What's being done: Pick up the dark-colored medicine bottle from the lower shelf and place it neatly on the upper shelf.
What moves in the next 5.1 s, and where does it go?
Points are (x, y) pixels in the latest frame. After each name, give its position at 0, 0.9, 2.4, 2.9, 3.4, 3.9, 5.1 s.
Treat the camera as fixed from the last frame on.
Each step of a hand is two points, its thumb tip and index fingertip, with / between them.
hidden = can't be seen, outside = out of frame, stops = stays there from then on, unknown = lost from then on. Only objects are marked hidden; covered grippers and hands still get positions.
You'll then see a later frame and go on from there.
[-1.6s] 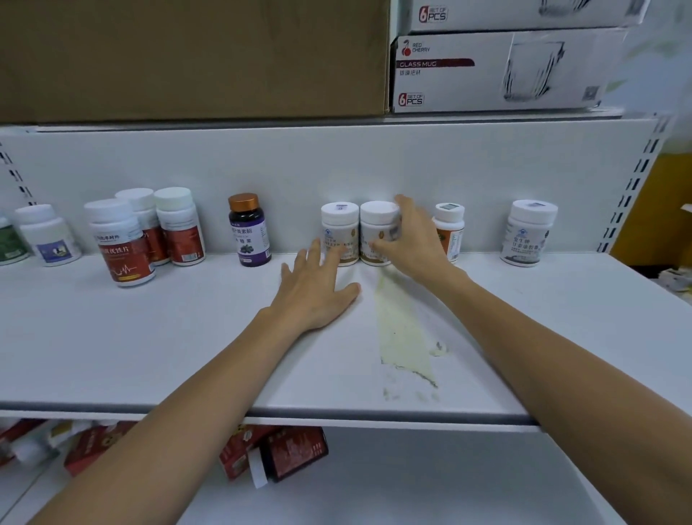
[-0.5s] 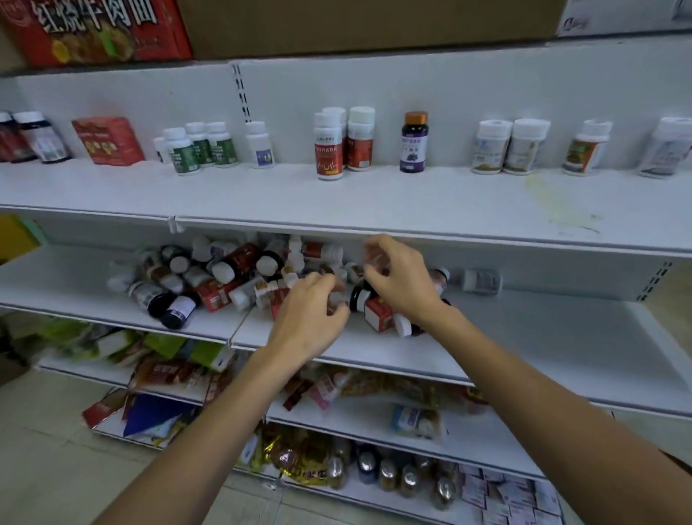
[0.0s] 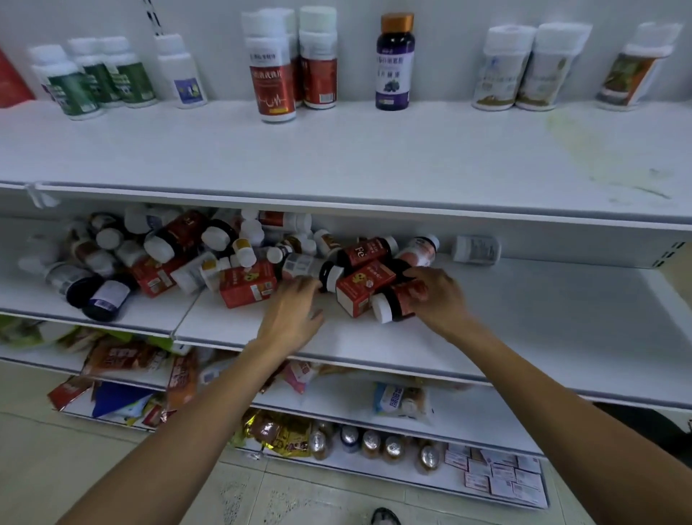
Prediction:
dark bottle with pink label: (302, 267) (277, 258) outside outside outside outside outside
dark bottle with red Fe label: (400, 302) (347, 272) outside outside outside outside outside
left hand: (318, 309)/(316, 284) (300, 259)/(271, 233) outside outside outside outside outside
right hand: (406, 293)/(401, 273) (332, 270)/(345, 238) outside outside outside outside outside

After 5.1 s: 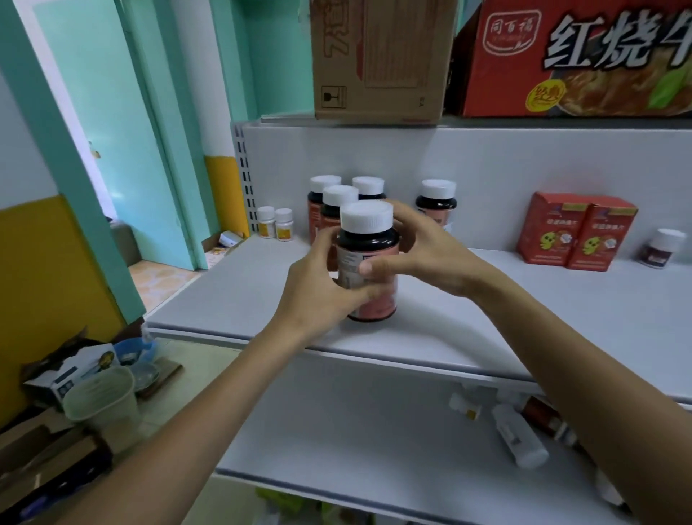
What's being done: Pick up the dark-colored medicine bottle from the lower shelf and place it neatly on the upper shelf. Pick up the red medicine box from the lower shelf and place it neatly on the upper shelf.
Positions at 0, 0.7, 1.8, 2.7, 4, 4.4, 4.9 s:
dark bottle with pink label: (367, 261) (483, 232) (470, 220) stops
left hand: (391, 283)/(360, 230) (430, 313)/(424, 288) (422, 320)/(415, 300) outside outside outside outside
right hand: (361, 269)/(353, 212) (468, 227)/(485, 193) (462, 237)/(481, 186) outside outside outside outside

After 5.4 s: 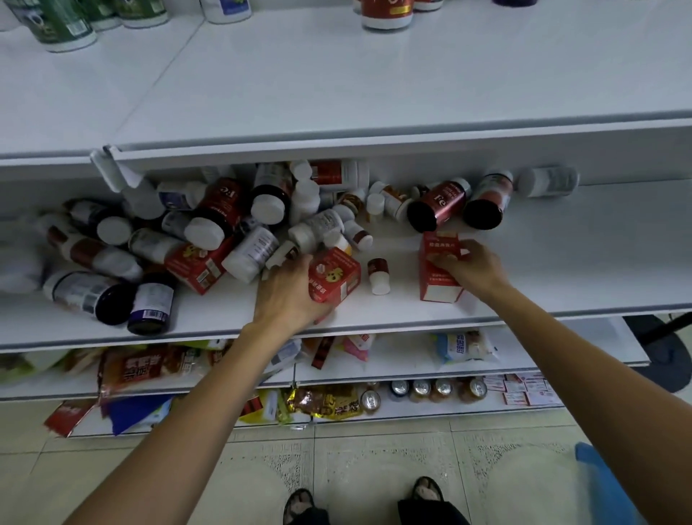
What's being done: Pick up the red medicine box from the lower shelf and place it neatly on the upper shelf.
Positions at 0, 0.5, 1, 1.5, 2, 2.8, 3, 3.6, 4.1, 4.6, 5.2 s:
red medicine box with yellow duck: (333, 277) (310, 267) (257, 296) outside hidden outside outside outside outside outside outside
red medicine box with yellow duck: (440, 266) (415, 271) (338, 232) (22, 329) outside outside outside outside outside stops
left hand: (340, 300)/(314, 260) (323, 294)/(303, 249) (263, 288)/(216, 247) outside unknown
right hand: (431, 253)/(452, 242) (405, 255)/(436, 242) (335, 208)/(323, 208) (7, 340)/outside outside outside outside outside outside outside outside

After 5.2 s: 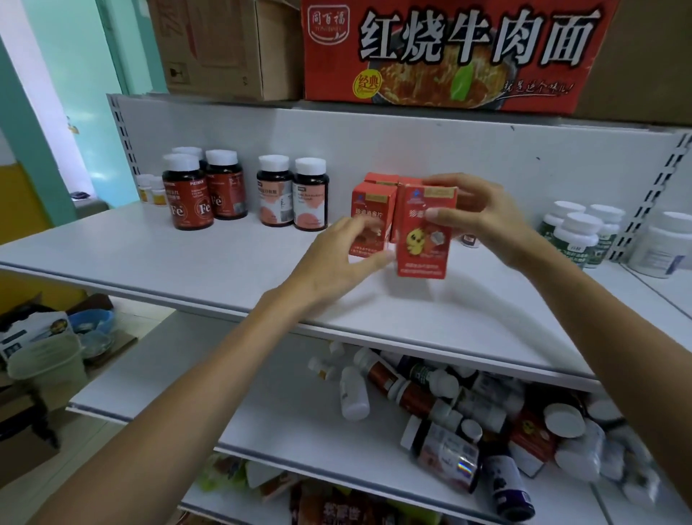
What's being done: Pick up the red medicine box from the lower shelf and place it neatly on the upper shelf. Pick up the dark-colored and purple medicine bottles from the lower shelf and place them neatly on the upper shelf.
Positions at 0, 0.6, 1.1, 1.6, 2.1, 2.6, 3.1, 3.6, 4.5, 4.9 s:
red medicine box with yellow duck: (425, 231) (417, 228) (410, 232) stops
dark bottle with pink label: (442, 450) (442, 450) (442, 450) (442, 450) (442, 450) (442, 450) (443, 452) (433, 449) outside outside
purple bottle with orange cap: (506, 484) (506, 484) (506, 484) (506, 484) (506, 484) (506, 484) (506, 484) (504, 477) outside outside
left hand: (393, 249)/(386, 224) (381, 283)/(380, 281) (374, 272)/(378, 266) (398, 394)/(396, 366) outside outside (476, 479)/(454, 435) (474, 456)/(429, 418) outside outside
right hand: (418, 215)/(421, 183) (415, 226)/(434, 185) (439, 241)/(460, 203) (467, 351)/(464, 296) outside/(633, 464) outside (528, 465)/(530, 449) (492, 477)/(497, 438) outside/(516, 479) outside/(654, 509)

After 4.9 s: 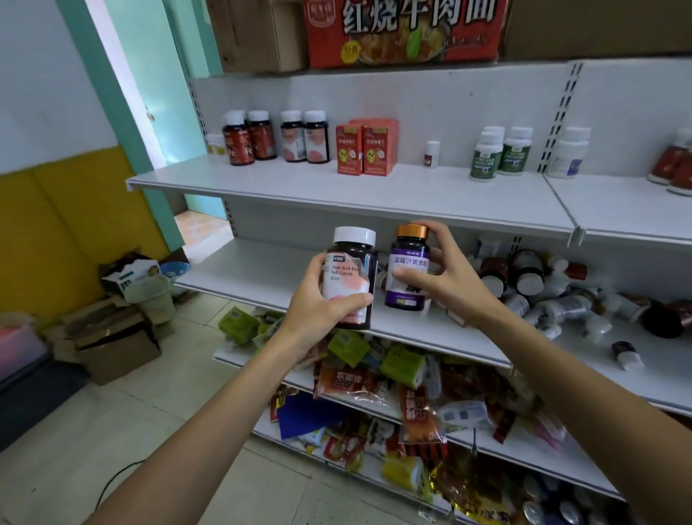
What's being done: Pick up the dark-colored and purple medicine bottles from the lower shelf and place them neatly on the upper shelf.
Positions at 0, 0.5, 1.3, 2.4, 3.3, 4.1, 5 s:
dark bottle with pink label: (349, 277) (505, 244) outside outside (624, 266) (354, 183) (291, 146)
purple bottle with orange cap: (409, 267) (641, 236) outside outside hidden hidden hidden
left hand: (369, 294)/(345, 256) (539, 255)/(515, 224) outside outside outside/(642, 227) (365, 234)/(348, 216) (275, 179)/(279, 173)
right hand: (392, 269)/(409, 222) (616, 231)/(637, 184) outside outside outside/(661, 192) (364, 179)/(360, 140) (281, 145)/(290, 111)

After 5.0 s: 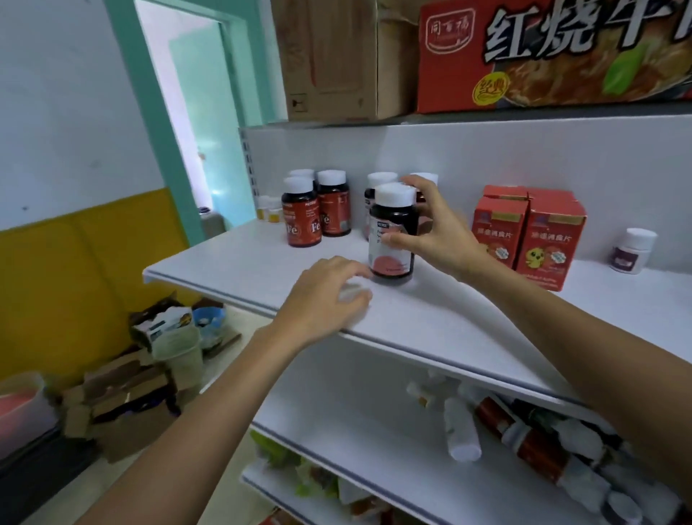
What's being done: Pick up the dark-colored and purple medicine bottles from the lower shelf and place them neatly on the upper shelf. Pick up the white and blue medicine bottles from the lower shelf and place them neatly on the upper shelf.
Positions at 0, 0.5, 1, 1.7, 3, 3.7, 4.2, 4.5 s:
dark bottle with pink label: (393, 233) (374, 221) stops
white bottle with blue label: (461, 429) (461, 429) (461, 429) (461, 429) (487, 452) outside outside (652, 311)
small white bottle with maroon label: (621, 510) (621, 510) (621, 510) (621, 510) outside outside outside outside
left hand: (370, 293)/(372, 278) (371, 295)/(371, 279) (412, 303)/(425, 273) (522, 518)/(536, 481) (501, 476)/(478, 448) outside outside (691, 341)/(656, 287)
right hand: (382, 236)/(399, 180) (364, 229)/(389, 177) (423, 253)/(434, 214) outside outside outside outside outside

